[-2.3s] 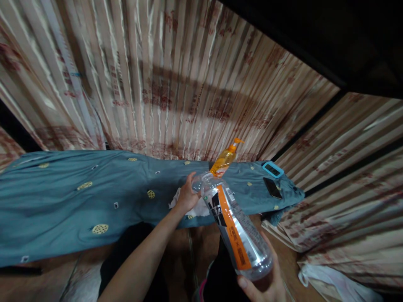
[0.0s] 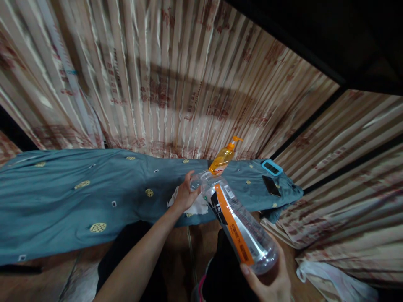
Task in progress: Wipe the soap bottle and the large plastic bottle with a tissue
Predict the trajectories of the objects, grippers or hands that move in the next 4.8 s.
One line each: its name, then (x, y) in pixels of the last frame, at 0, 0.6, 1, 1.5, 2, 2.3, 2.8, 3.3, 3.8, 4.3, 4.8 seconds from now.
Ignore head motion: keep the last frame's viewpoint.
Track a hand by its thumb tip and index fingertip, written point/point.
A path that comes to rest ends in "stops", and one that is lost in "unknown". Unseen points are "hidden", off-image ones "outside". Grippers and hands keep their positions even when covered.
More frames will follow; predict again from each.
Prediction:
right hand: (245, 255)/(264, 236) (243, 258)/(266, 234) (243, 258)/(268, 234) (244, 258)/(269, 233) stops

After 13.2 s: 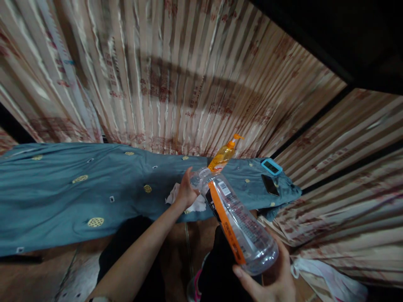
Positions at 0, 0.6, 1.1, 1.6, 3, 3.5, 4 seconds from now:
right hand: (237, 257)/(266, 232) (239, 256)/(266, 230) (247, 258)/(268, 231) (254, 257)/(264, 229) unknown

